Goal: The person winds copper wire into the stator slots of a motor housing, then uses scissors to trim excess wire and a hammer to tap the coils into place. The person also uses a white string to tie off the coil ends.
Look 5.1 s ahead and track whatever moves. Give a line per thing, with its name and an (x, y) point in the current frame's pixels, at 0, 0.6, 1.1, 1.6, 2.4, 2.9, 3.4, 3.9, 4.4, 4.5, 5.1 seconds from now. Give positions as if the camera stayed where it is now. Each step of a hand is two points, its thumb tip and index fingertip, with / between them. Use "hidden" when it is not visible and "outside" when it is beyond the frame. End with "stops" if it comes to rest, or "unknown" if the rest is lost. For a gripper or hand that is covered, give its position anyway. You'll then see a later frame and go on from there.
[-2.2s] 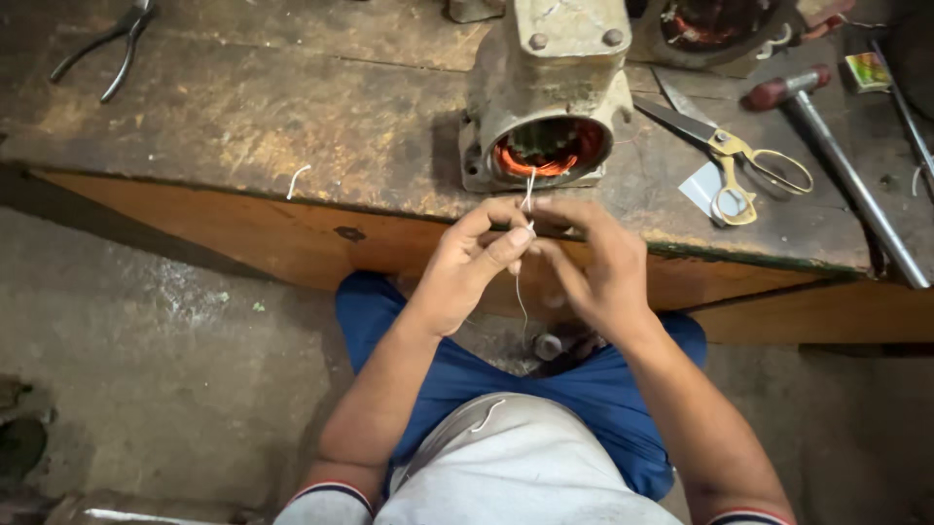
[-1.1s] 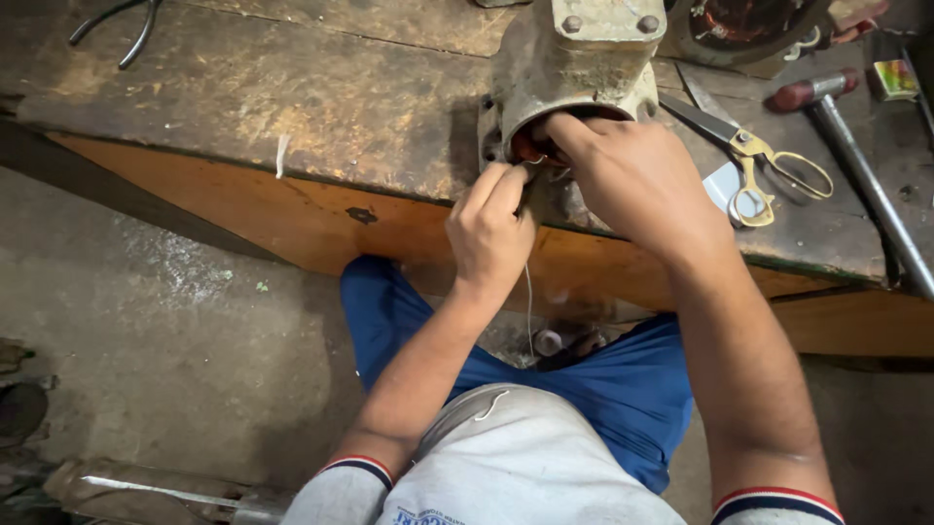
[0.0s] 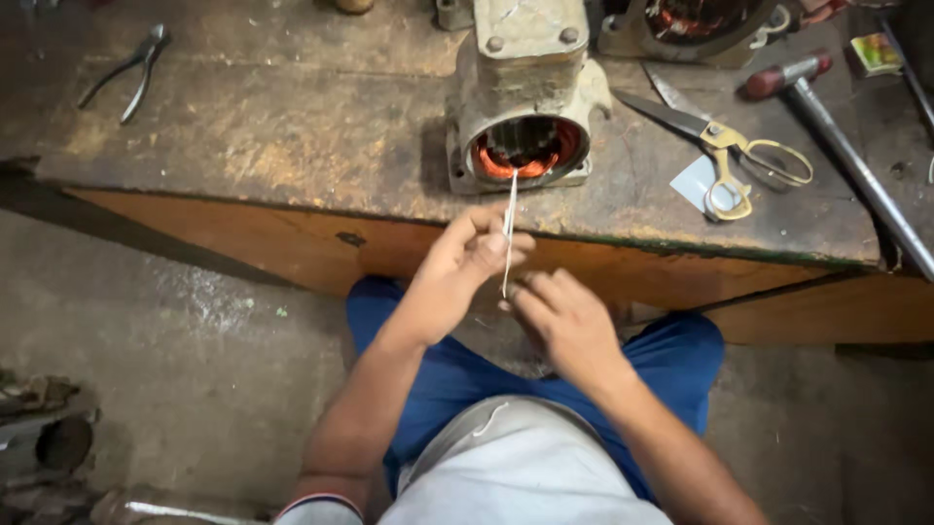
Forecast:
gold-handled scissors: (717, 136) (717, 136) (717, 136) (717, 136) (721, 133) (767, 235) (813, 329) (571, 312) (552, 296) (545, 297) (543, 286)
small pale blue sheet: (696, 182) (696, 182) (696, 182) (696, 182) (696, 182) (703, 179) (820, 108) stops
white string: (509, 233) (499, 185) (524, 181) (493, 175) (510, 209) (511, 206) (511, 206) (519, 216) (514, 241) (514, 246) (492, 233)
left hand: (499, 224)/(507, 212) (494, 204)/(493, 192) (500, 194)/(491, 198) (466, 173)/(444, 198) (511, 217)/(511, 201) (691, 272)/(692, 209) (704, 202)/(717, 175) (522, 186)/(505, 180) (518, 187)/(509, 189) (521, 191)/(513, 192) (470, 185)/(474, 190)
right hand: (523, 297)/(520, 280) (531, 216)/(518, 192) (580, 178)/(576, 170) (569, 183)/(560, 176) (712, 208)/(713, 181) (756, 288)/(788, 278) (742, 387)/(741, 384) (597, 369)/(568, 371) (591, 333)/(550, 344) (590, 331)/(547, 343) (544, 339)/(546, 338)

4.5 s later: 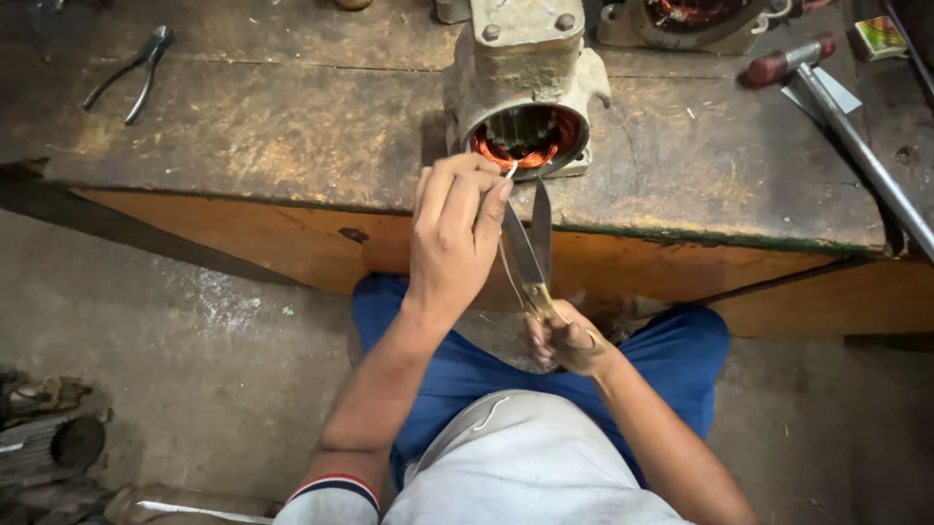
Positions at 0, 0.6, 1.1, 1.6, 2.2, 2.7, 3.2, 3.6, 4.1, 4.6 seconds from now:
gold-handled scissors: (537, 292) (535, 281) (707, 127) stops
red-tipped metal mallet: (855, 143) (855, 143) (855, 143) (817, 106) (541, 205) (543, 198) (562, 206) (516, 195) (518, 188) (549, 222)
white string: (502, 241) (483, 228) (443, 261) (449, 255) (449, 274) (461, 268) (464, 282) stops
left hand: (504, 185)/(496, 186) (455, 180)/(460, 186) (453, 152)/(411, 111) (492, 162)/(427, 68) (498, 157)/(431, 67) (496, 162)/(432, 70) (498, 169)/(429, 79) (500, 169)/(431, 81) (496, 170)/(428, 81) (499, 156)/(431, 78)
right hand: (583, 325)/(542, 337) (537, 333)/(541, 332) (824, 156)/(822, 150) (843, 133)/(870, 115) (612, 250)/(575, 193) (608, 244)/(562, 189) (592, 249)/(587, 196) (546, 242)/(549, 202) (550, 247)/(550, 192) (593, 261)/(552, 214)

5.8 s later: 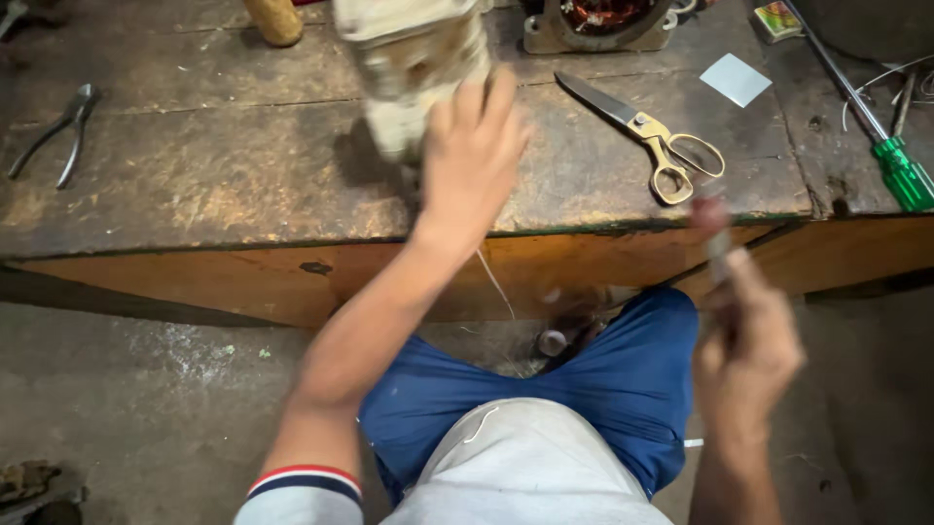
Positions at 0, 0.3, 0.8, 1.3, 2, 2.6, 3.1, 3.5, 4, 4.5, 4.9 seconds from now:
red-tipped metal mallet: (722, 265) (800, 190) (736, 157) (700, 167) stops
grey motor housing with copper coils: (417, 70) (410, 112) (383, 116) (404, 123) stops
white string: (489, 271) (402, 259) (388, 285) (352, 288) (376, 313) (387, 329) (411, 331) (414, 329) (415, 317) (383, 304) (401, 335)
left hand: (520, 137)/(495, 116) (418, 217)/(364, 184) (403, 185)/(320, 101) (332, 304)/(322, 276) (382, 235)/(375, 227) (389, 216)/(370, 202) (441, 199)/(429, 184) (433, 195)/(428, 180) (438, 198)/(422, 177) (359, 273)/(357, 234) (456, 370)/(470, 343)
right hand: (726, 299)/(733, 259) (793, 215)/(799, 175) (736, 178)/(733, 142) (630, 241)/(621, 235) (462, 232)/(447, 208) (587, 161)/(599, 161) (482, 183)/(468, 163) (483, 183)/(470, 166) (477, 183)/(477, 167) (552, 214)/(533, 200) (473, 373)/(465, 347)

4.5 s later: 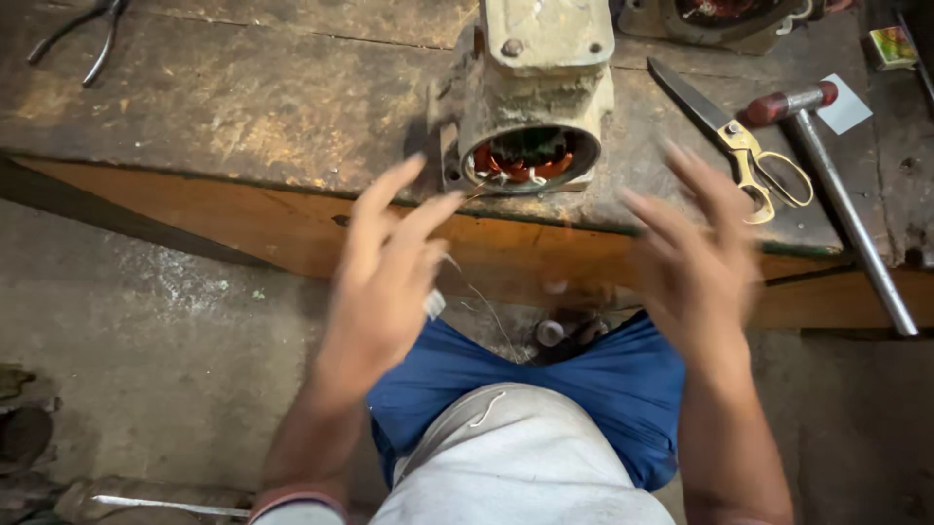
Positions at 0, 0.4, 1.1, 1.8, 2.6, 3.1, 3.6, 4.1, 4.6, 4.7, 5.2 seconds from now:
white string: (464, 280) (463, 314) (560, 383) (559, 282) (576, 297) (574, 255) (579, 249) (583, 251) (544, 221) (546, 221) (524, 225)
left hand: (441, 243)/(452, 201) (527, 361)/(558, 337) (634, 192)/(656, 166) (534, 228)/(535, 228) (458, 266)/(460, 248) (533, 184)/(530, 165) (530, 182)/(520, 169) (541, 187)/(529, 173) (530, 252)/(537, 243) (536, 259)/(546, 259) (544, 220)/(559, 200)
right hand: (650, 218)/(640, 200) (522, 363)/(515, 335) (599, 427)/(599, 418) (569, 244)/(565, 221) (619, 240)/(624, 231) (558, 148)/(580, 144) (567, 157)/(562, 144) (563, 159)/(565, 151) (530, 311)/(540, 300) (531, 318)/(543, 311) (538, 318)/(524, 312)

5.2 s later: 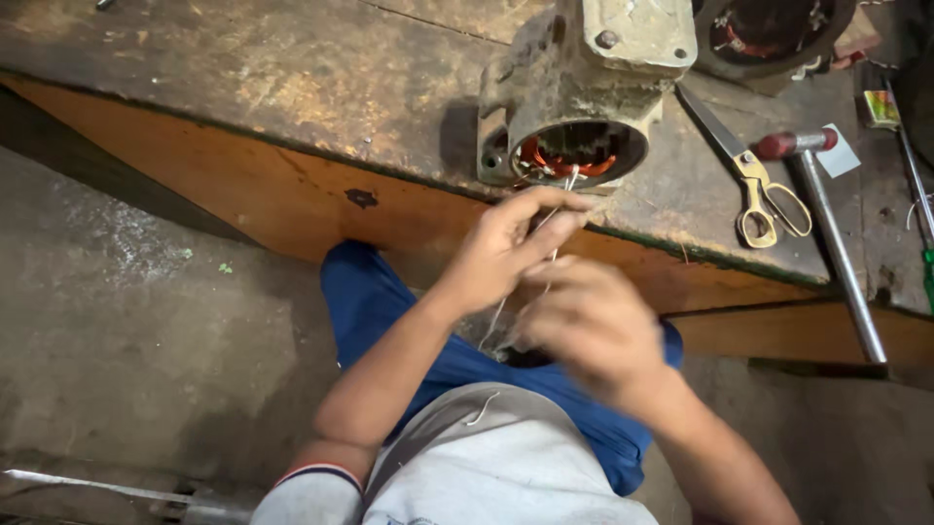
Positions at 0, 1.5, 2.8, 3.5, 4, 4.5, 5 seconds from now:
gold-handled scissors: (749, 166) (749, 166) (749, 166) (749, 166) (749, 166) (739, 197) (627, 346)
white string: (549, 222) (578, 196) (548, 202) (545, 193) (549, 199) (522, 207) (534, 206)
left hand: (567, 219)/(581, 204) (573, 221)/(565, 205) (530, 227)/(527, 213) (520, 191)/(490, 202) (530, 198)/(530, 204) (508, 218)/(504, 203) (538, 216)/(528, 204)
right hand: (550, 313)/(543, 305) (553, 260)/(568, 231) (557, 232)/(561, 216) (648, 211)/(645, 207) (589, 245)/(584, 234) (704, 262)/(726, 245) (590, 374)/(583, 382)

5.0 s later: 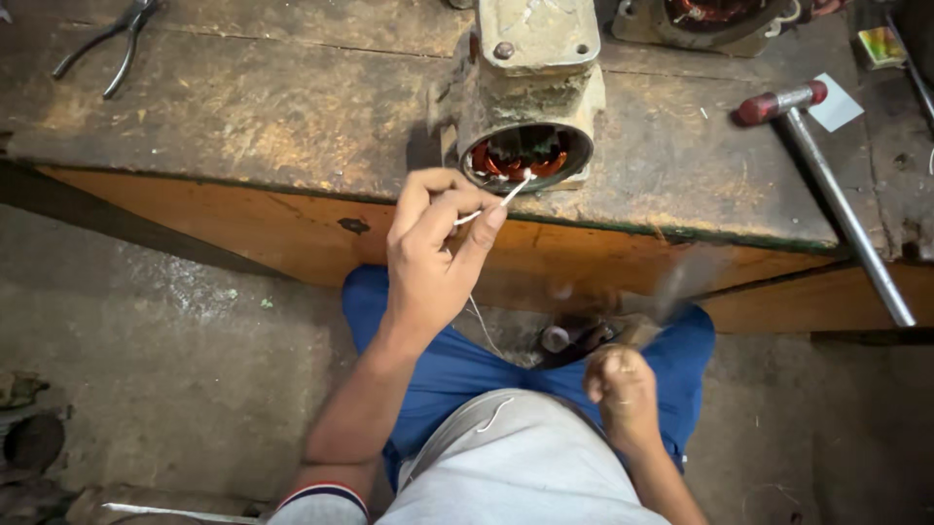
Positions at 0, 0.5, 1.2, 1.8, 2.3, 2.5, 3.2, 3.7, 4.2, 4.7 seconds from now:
gold-handled scissors: (642, 328) (541, 282) (725, 274) (726, 169) stops
red-tipped metal mallet: (838, 201) (838, 201) (838, 201) (838, 201) (836, 209) (836, 224) (653, 293) (582, 225) (646, 215) (625, 203)
grey motor housing with copper coils: (525, 96) (525, 96) (525, 96) (525, 96) (525, 96) (525, 96) (525, 96) (537, 101) (555, 107) (549, 114)
white string: (496, 204) (501, 207) (454, 327) (389, 293) (376, 264) (358, 268) (149, 200) hidden hidden hidden
left hand: (500, 213)/(491, 204) (498, 213)/(497, 207) (442, 342)/(437, 340) (383, 285)/(377, 285) (355, 265)/(364, 267) (329, 258)/(330, 262) (160, 194)/(134, 195) (452, 54)/outside (461, 61)/(492, 54) (443, 68)/(472, 61)
right hand: (611, 362)/(608, 371) (587, 327)/(540, 341) (677, 319)/(702, 323) (835, 198)/(849, 184) (816, 207)/(832, 202) (824, 227)/(831, 226) (671, 317)/(672, 293) (619, 285)/(615, 230) (611, 276)/(620, 236) (599, 281)/(623, 242)

